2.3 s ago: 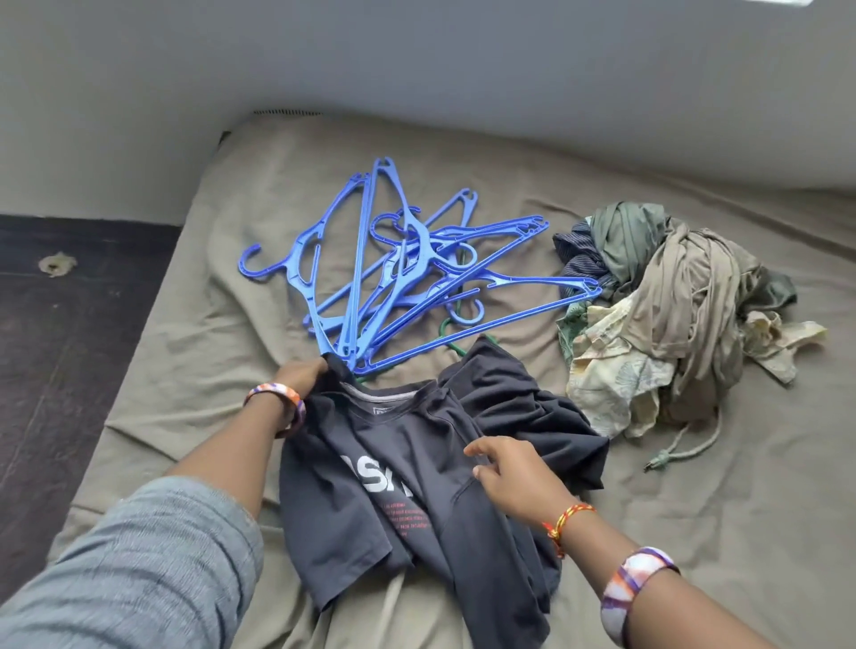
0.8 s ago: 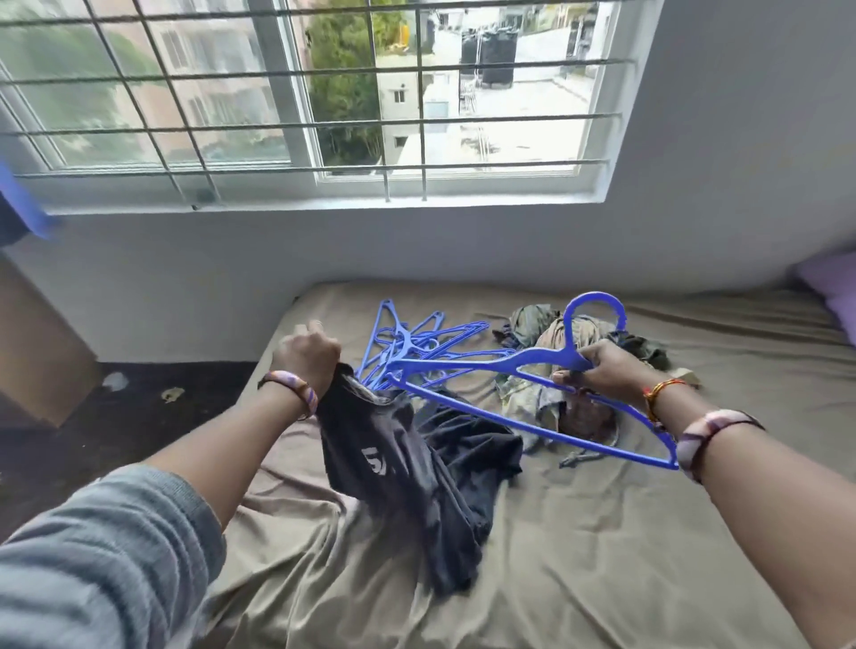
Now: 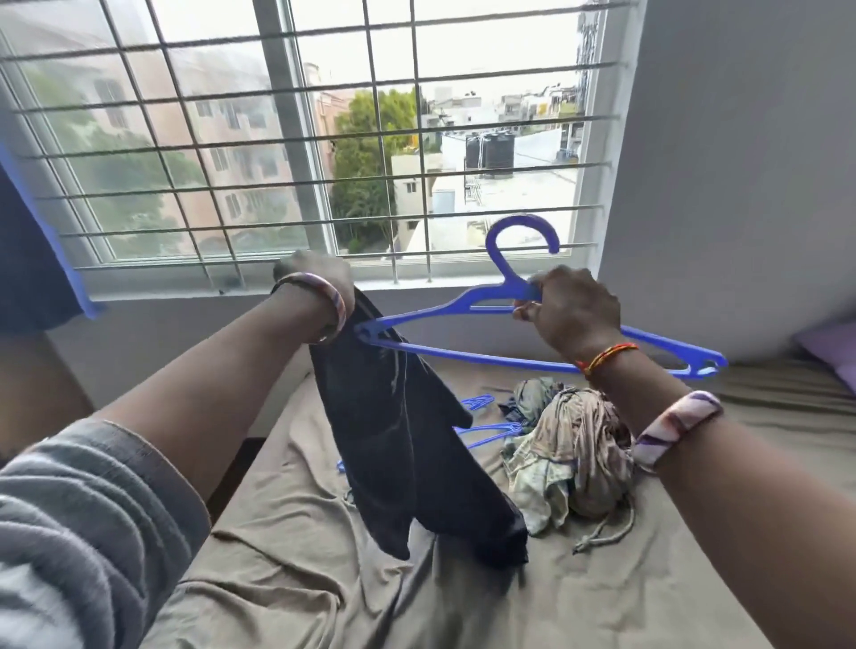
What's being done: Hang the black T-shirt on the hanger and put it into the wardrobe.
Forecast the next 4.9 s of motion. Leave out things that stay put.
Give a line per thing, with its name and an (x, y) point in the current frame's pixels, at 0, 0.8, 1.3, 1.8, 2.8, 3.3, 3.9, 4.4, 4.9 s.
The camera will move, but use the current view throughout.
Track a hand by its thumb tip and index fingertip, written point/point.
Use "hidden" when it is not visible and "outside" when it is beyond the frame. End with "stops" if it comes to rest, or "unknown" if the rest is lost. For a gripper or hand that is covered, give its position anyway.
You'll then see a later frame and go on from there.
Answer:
black NASA T-shirt: (401, 435) hidden hidden (354, 429) (487, 455) (527, 394) (533, 330) (789, 582) hidden
blue plastic hanger: (515, 314) hidden hidden (341, 295) (489, 314) (567, 239) (667, 154) hidden hidden

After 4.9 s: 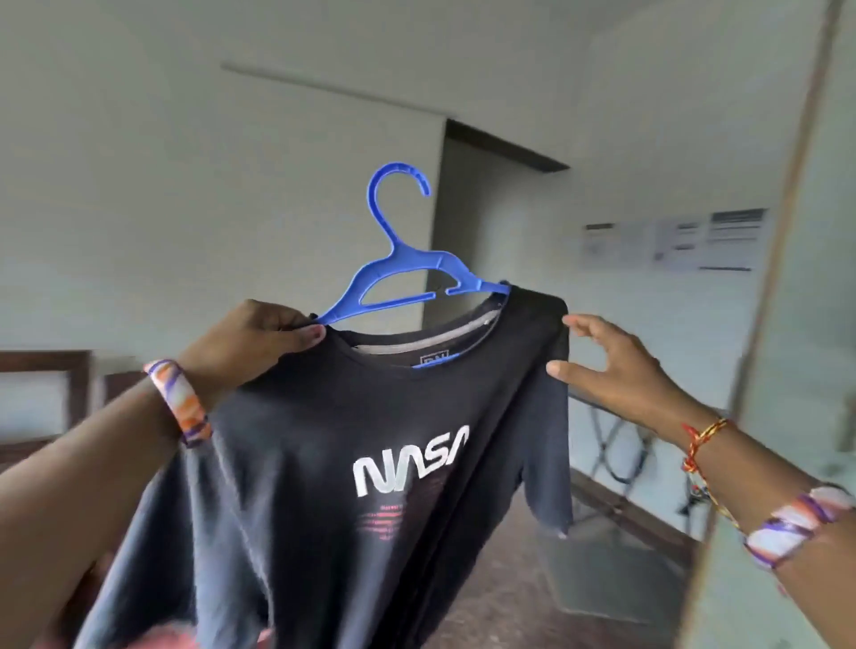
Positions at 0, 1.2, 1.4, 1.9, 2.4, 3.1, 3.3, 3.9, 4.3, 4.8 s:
black NASA T-shirt: (374, 482) outside outside outside outside outside outside outside hidden hidden
blue plastic hanger: (408, 281) outside outside outside outside outside outside outside hidden hidden
left hand: (327, 335)/(318, 358) outside outside outside outside outside outside outside outside outside
right hand: (541, 367)/(553, 318) outside outside outside outside outside outside outside outside outside

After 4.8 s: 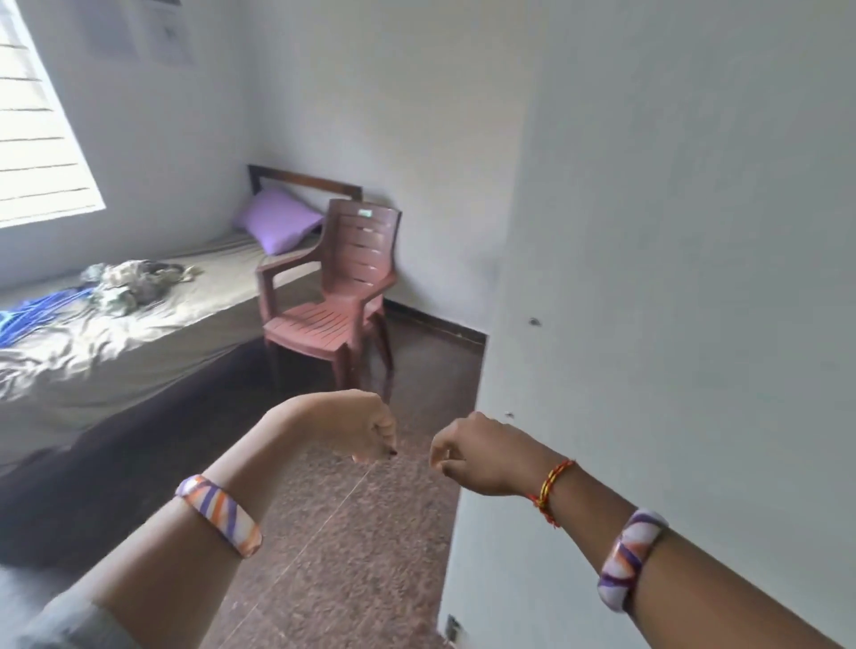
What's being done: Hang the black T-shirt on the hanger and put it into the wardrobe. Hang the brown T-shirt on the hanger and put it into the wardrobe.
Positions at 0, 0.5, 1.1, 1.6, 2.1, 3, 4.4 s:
brown T-shirt with orange print: (140, 281) (140, 281) (140, 281) (140, 281) (140, 281) (144, 272) (122, 309)
left hand: (389, 451)/(390, 453) (212, 447)/(217, 448) (149, 339)/(149, 345) (68, 300)/(65, 303) (100, 277)/(102, 280) (127, 267)/(126, 258) (90, 298)/(94, 300)
right hand: (439, 457)/(426, 464) (236, 439)/(229, 446) (176, 332)/(172, 339) (108, 292)/(105, 297) (136, 279)/(133, 284) (149, 271)/(146, 277) (144, 279)/(137, 280)

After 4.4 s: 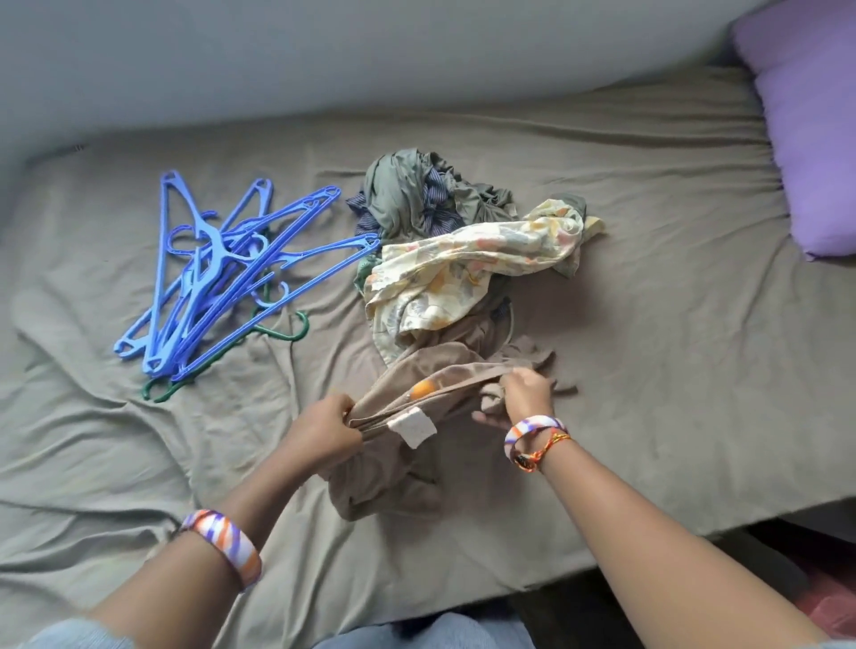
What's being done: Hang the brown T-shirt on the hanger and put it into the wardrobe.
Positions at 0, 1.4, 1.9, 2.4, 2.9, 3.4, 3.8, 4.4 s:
brown T-shirt with orange print: (415, 415) (317, 352) (108, 498) (45, 490) (256, 534) (247, 499) (244, 482) (249, 498)
blue plastic hanger: (195, 268) (195, 268) (195, 268) (195, 268) (195, 268) (195, 268) (198, 266) (250, 295)
left hand: (349, 434)/(359, 419) outside unknown
right hand: (504, 382)/(486, 378) (410, 345)/(362, 403) unknown

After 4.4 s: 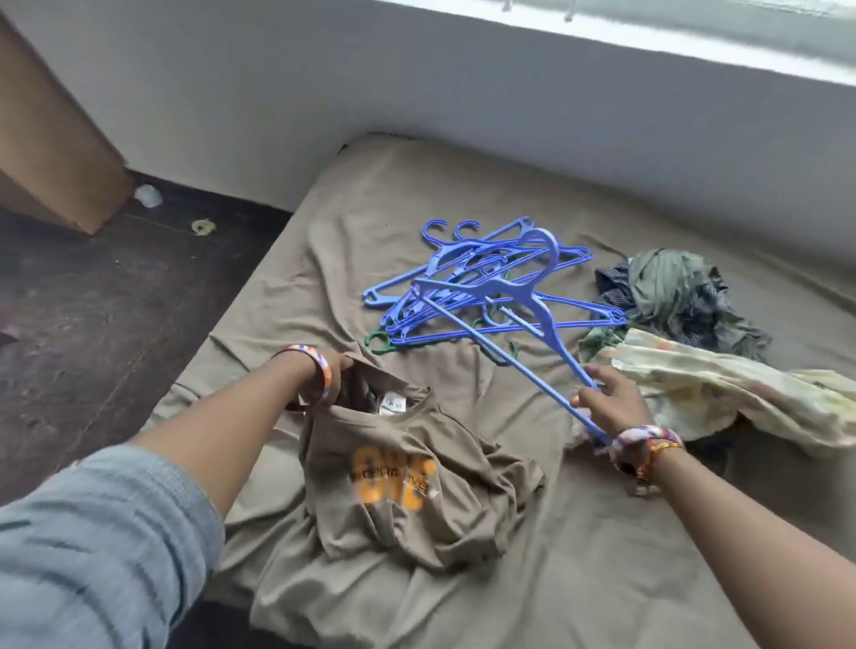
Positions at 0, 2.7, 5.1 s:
brown T-shirt with orange print: (408, 482) outside hidden
blue plastic hanger: (515, 314) outside hidden
right hand: (574, 396)/(571, 372) outside unknown

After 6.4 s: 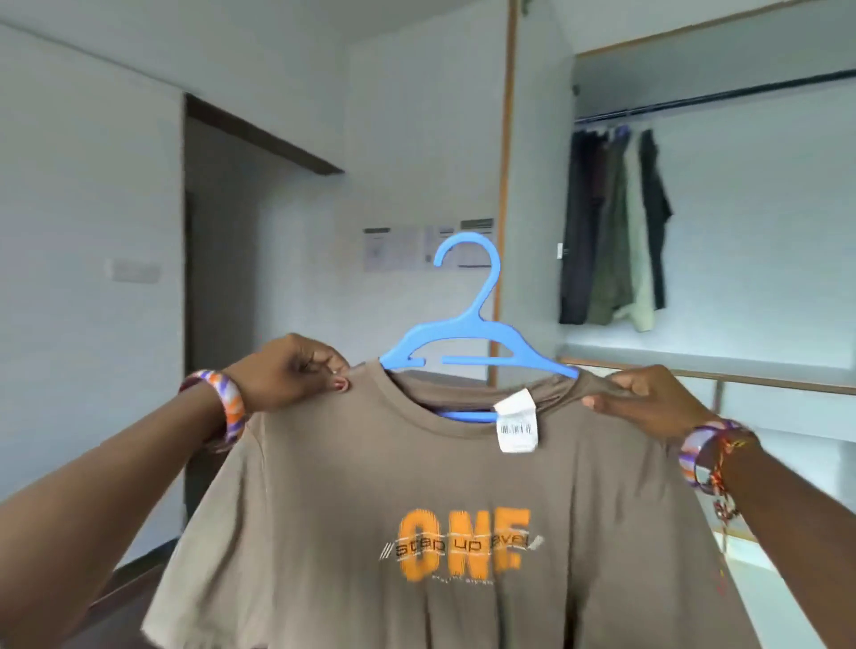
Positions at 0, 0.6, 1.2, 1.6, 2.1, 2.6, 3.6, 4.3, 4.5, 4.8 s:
brown T-shirt with orange print: (455, 535) (627, 412) (713, 325) (708, 268) (722, 192) (696, 185) (654, 205) hidden hidden hidden
blue plastic hanger: (471, 344) (636, 305) (712, 259) (721, 204) (715, 140) (694, 131) (667, 154) hidden hidden hidden
left hand: (355, 384)/(354, 383) (559, 323)/(557, 333) (647, 273)/(645, 281) (652, 232)/(646, 222) (658, 176)/(659, 165) (658, 166)/(660, 165) (617, 190)/(623, 185) (546, 308)/(545, 313) (541, 382)/(537, 386) (586, 548)/(577, 552)
right hand: (571, 401)/(605, 417) (753, 343)/(753, 324) (792, 282)/(796, 274) (789, 216)/(781, 217) (756, 131)/(746, 128) (711, 130)/(708, 129) (634, 165)/(630, 160) (549, 307)/(545, 310) (550, 384)/(543, 391) (577, 529)/(576, 543)

